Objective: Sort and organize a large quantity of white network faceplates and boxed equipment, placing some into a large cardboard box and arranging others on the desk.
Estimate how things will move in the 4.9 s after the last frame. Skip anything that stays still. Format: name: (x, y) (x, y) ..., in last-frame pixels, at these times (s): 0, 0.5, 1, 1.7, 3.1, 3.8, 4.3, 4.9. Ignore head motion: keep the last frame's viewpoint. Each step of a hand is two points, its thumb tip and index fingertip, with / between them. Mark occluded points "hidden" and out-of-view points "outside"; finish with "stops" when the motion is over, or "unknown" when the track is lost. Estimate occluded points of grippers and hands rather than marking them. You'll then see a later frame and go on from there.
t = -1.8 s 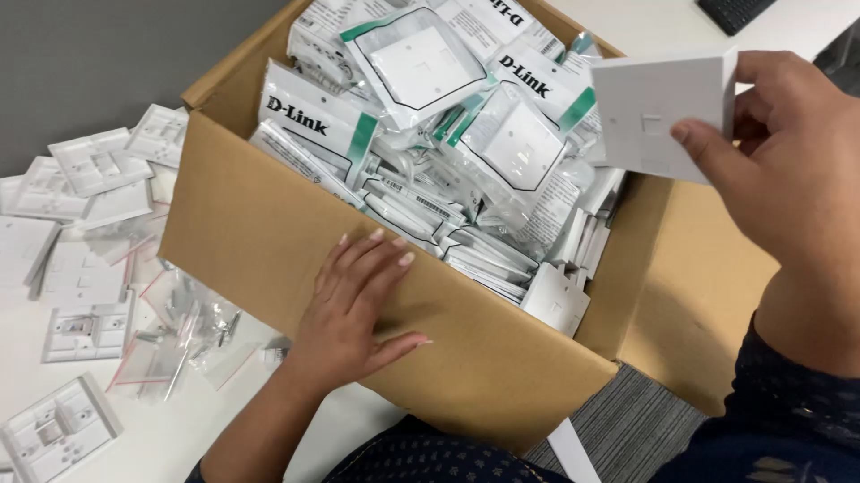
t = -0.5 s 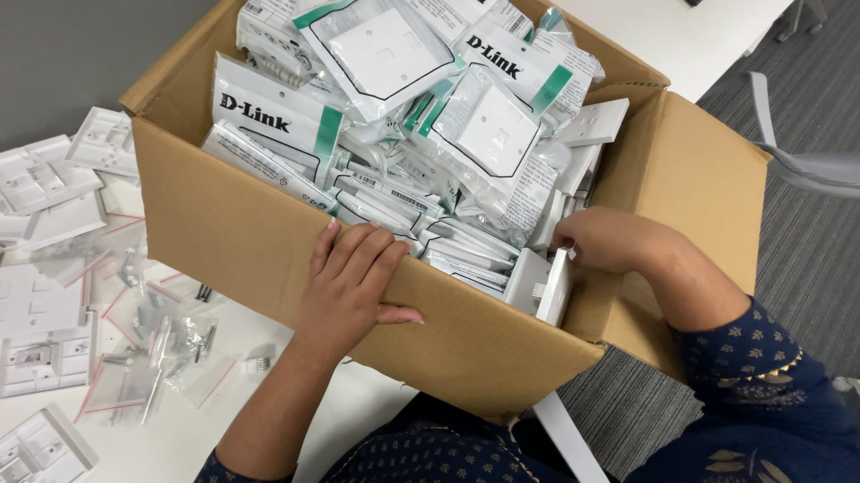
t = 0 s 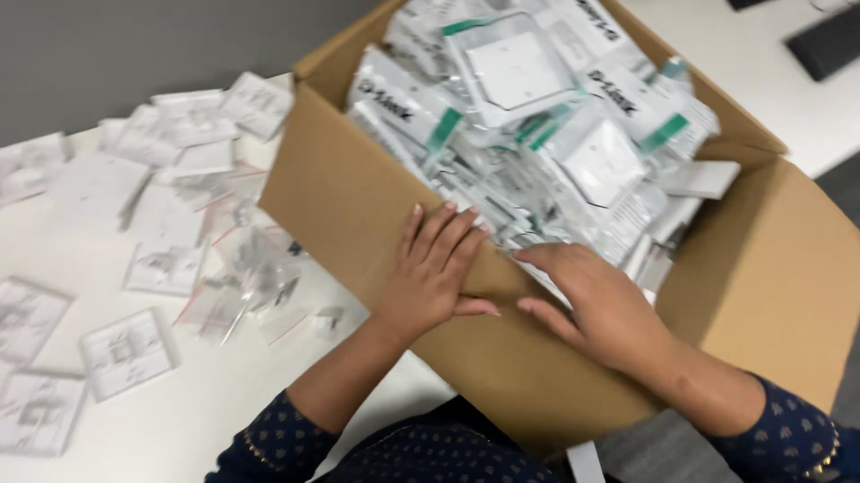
white square faceplate: (165, 266) (182, 282) (196, 295) (160, 283) (681, 248) (655, 276) (696, 252) hidden
left hand: (501, 308)/(484, 229) (219, 234)/(134, 224) (178, 254)/(84, 241) (176, 270)/(89, 253) (543, 288)/(515, 273) (537, 289)/(510, 280) (531, 291)/(515, 279) (303, 282)/(267, 255)
right hand: (524, 305)/(521, 255) (513, 307)/(506, 259) (509, 311)/(502, 262) (493, 310)/(487, 260) (727, 228)/(706, 219) (669, 264)/(642, 242) (595, 305)/(597, 249) (545, 360)/(544, 261)

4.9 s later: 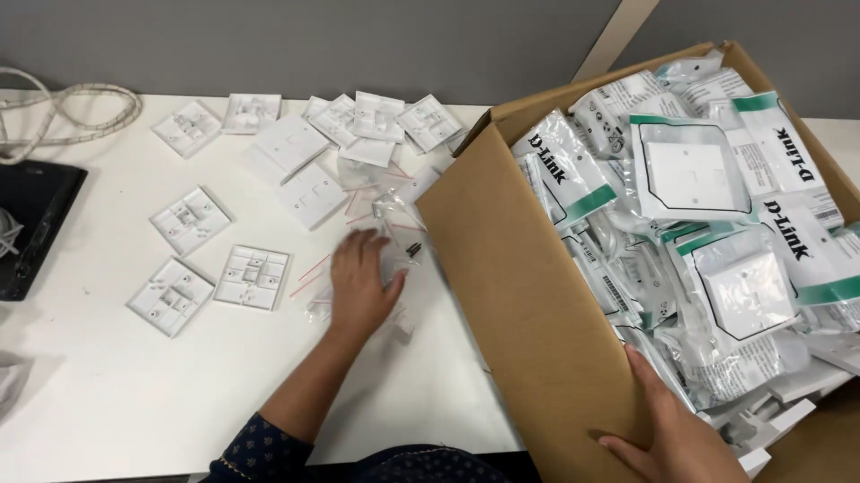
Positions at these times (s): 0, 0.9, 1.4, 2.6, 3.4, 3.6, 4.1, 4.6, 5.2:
white square faceplate: (171, 295) (171, 295) (171, 295) (147, 300) (205, 328) (206, 303) (215, 299) (208, 316) (208, 318)
white square faceplate: (191, 220) (191, 220) (191, 220) (191, 220) (240, 252) (243, 255) (202, 245) (224, 266) (191, 272)
white square faceplate: (251, 276) (251, 276) (251, 276) (251, 276) (251, 276) (251, 276) (251, 276) (251, 276) (300, 269)
white square faceplate: (187, 127) (187, 127) (187, 127) (197, 183) (244, 349) stops
left hand: (402, 273)/(384, 240) (266, 319)/(216, 299) (257, 315)/(203, 299) (194, 300)/(179, 300) (165, 344)/(176, 342) (186, 316)/(166, 314) (203, 310)/(174, 306) (186, 322)/(161, 326) (204, 318)/(156, 325)
right hand: (598, 439)/(629, 341) (296, 161)/(296, 137) (252, 182)/(243, 163) (259, 177)/(254, 167) (276, 283)/(276, 274) (280, 284)/(276, 267) (263, 210)/(265, 206) (280, 228)/(280, 232) (325, 250)/(314, 224)

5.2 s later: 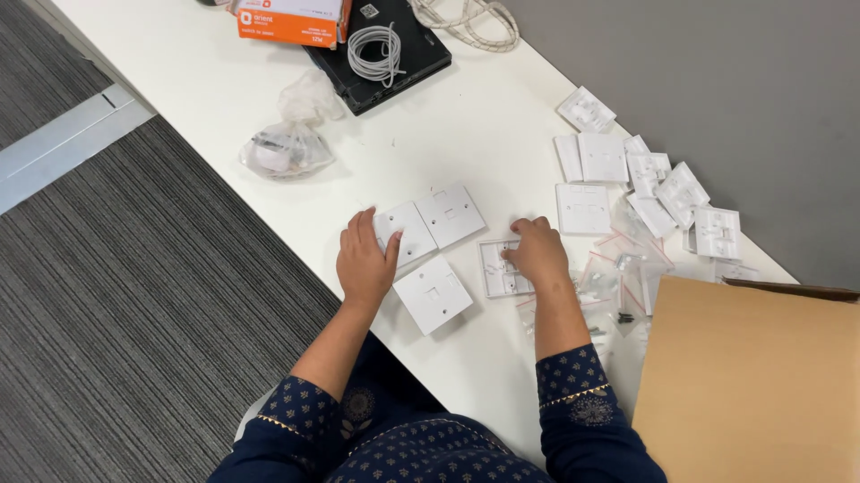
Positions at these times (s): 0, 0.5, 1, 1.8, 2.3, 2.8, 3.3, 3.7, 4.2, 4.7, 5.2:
white square faceplate: (403, 233) (403, 233) (403, 233) (403, 233) (403, 233) (403, 233) (403, 233) (392, 237) (383, 211) hidden hidden
white square faceplate: (508, 268) (528, 240) (478, 260) (489, 258) stops
white square faceplate: (583, 209) (583, 209) (583, 209) (564, 198) (473, 214) (464, 223) stops
stack of white faceplates: (594, 157) (594, 157) (594, 157) (594, 157) (594, 157) (594, 157) (601, 163) (601, 180) outside outside outside
left hand: (401, 233)/(370, 209) (404, 252)/(372, 216) (404, 250)/(373, 215) (410, 257)/(378, 216) (412, 261)/(381, 219) (413, 267)/(384, 219) (403, 253)/(374, 218) (400, 258)/(359, 218) (392, 231)/(374, 199) (497, 245)/(512, 226) outside
right hand: (506, 256)/(515, 230) (525, 250)/(540, 244) (473, 301)/(484, 279) (535, 216)/(580, 185) (455, 242)/(486, 188) (514, 172)/(556, 146) (568, 176)/(581, 148) (573, 175)/(588, 158) outside outside outside

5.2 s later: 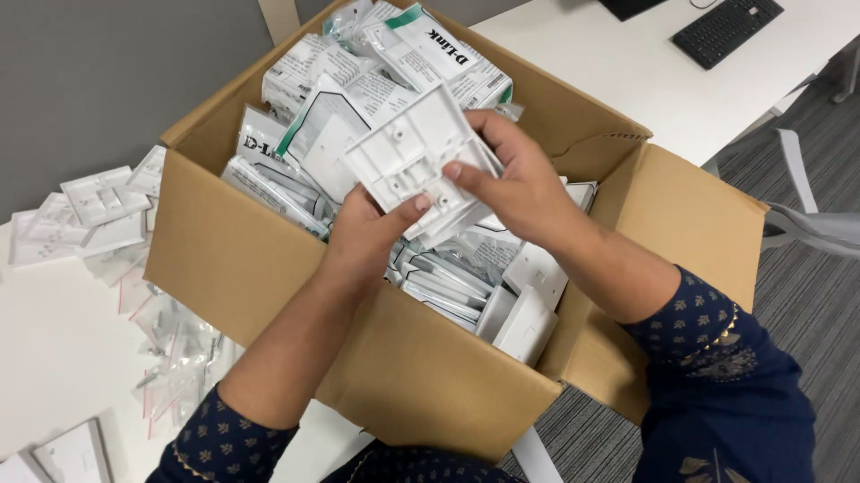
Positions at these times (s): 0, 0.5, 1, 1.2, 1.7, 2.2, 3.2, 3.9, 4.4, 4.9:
stack of white faceplates: (419, 161) (297, 131) (292, 135) (290, 137) (290, 139) (301, 135) (305, 145) (312, 144) (322, 137) (380, 157)
bagged D-Link faceplate: (486, 191) (494, 199) (431, 51) (382, 64) (371, 88) stops
pair of white faceplates: hidden hidden hidden hidden hidden hidden hidden (516, 158) (542, 170) (458, 129)
left hand: (426, 206)/(413, 162) (319, 154)/(299, 133) (311, 163)/(281, 143) (311, 166)/(290, 147) (315, 169)/(303, 147) (319, 164)/(307, 140) (325, 168)/(311, 147) (331, 173)/(316, 147) (339, 169)/(313, 139) (399, 180)/(375, 143)
right hand: (452, 170)/(450, 129) (508, 195)/(516, 165) (474, 39)/(485, 14) (418, 58)/(427, 34) (544, 125)/(545, 119) (562, 224)/(557, 198) (520, 175)/(522, 179) (502, 163)/(520, 168) (531, 167)/(547, 162) (467, 102)/(460, 61)

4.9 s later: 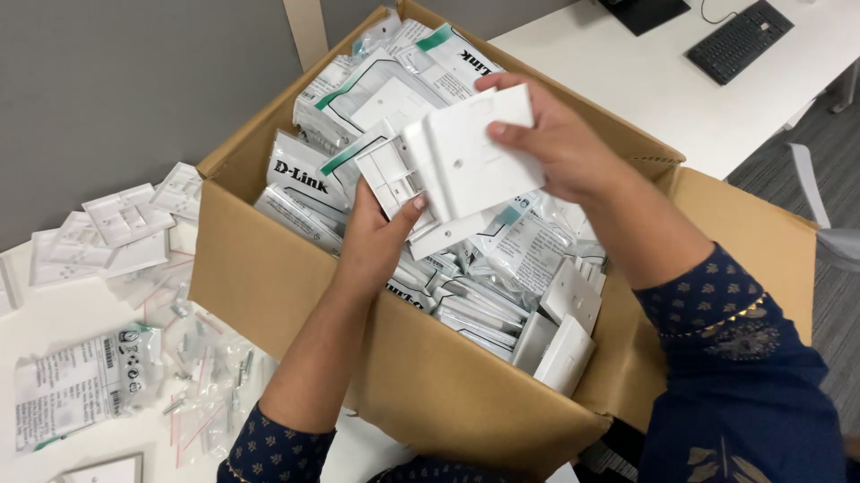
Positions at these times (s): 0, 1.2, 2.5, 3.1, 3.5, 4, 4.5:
pair of white faceplates: (477, 152) (436, 202) (441, 195) stops
left hand: (415, 200)/(391, 163) (426, 221)/(413, 173) (428, 215)/(412, 160) stops
right hand: (488, 127)/(480, 85) (526, 221)/(517, 202) (569, 259)/(564, 247) (583, 234)/(579, 234) (590, 224)/(584, 222) (566, 227)/(561, 222) (565, 214)/(571, 214)

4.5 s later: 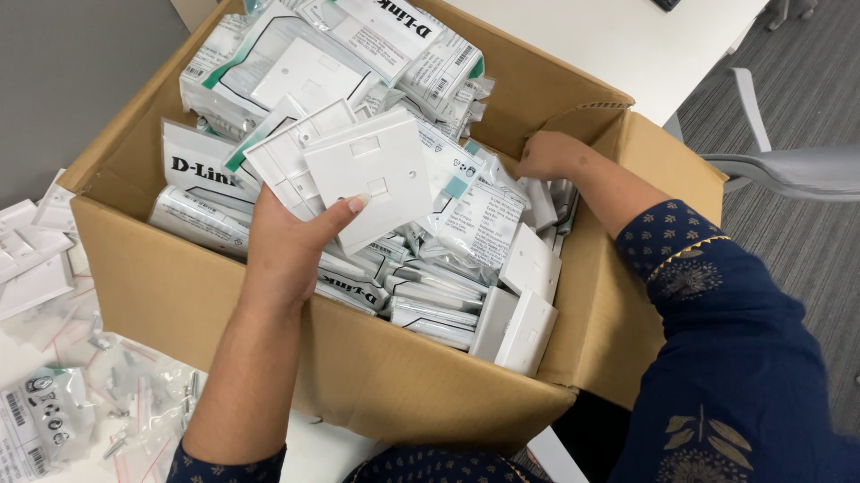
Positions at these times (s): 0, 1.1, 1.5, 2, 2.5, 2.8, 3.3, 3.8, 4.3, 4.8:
stack of white faceplates: (305, 158) (239, 152) (206, 153) (228, 155) (224, 158) (256, 155) (273, 158) (283, 156) (255, 148) (248, 152)
pair of white faceplates: (370, 178) (290, 136) (260, 126) (289, 150) (284, 153) (312, 160) (327, 166) (337, 165) (308, 150) (304, 157)
white square faceplate: (537, 201) (376, 279) stops
bagged D-Link faceplates: hidden (539, 199) (539, 199) (539, 199) (539, 199) (539, 199) (541, 200) (535, 161) (497, 92) (420, 158)
left hand: (359, 205)/(328, 140) (290, 184)/(235, 140) (271, 185)/(214, 154) (297, 198)/(232, 159) (287, 203)/(226, 171) (311, 203)/(249, 160) (325, 203)/(262, 151) (330, 200)/(255, 151) (310, 194)/(230, 159) (306, 197)/(240, 164)
right hand: (522, 173)/(529, 172) (409, 247)/(405, 241) (379, 209)/(389, 174) (331, 138)/(318, 127) (354, 218)/(348, 213) (506, 74)/(509, 61) (527, 171)/(555, 136) (531, 153)/(556, 100) (541, 68)/(556, 2) (439, 142)/(429, 117)

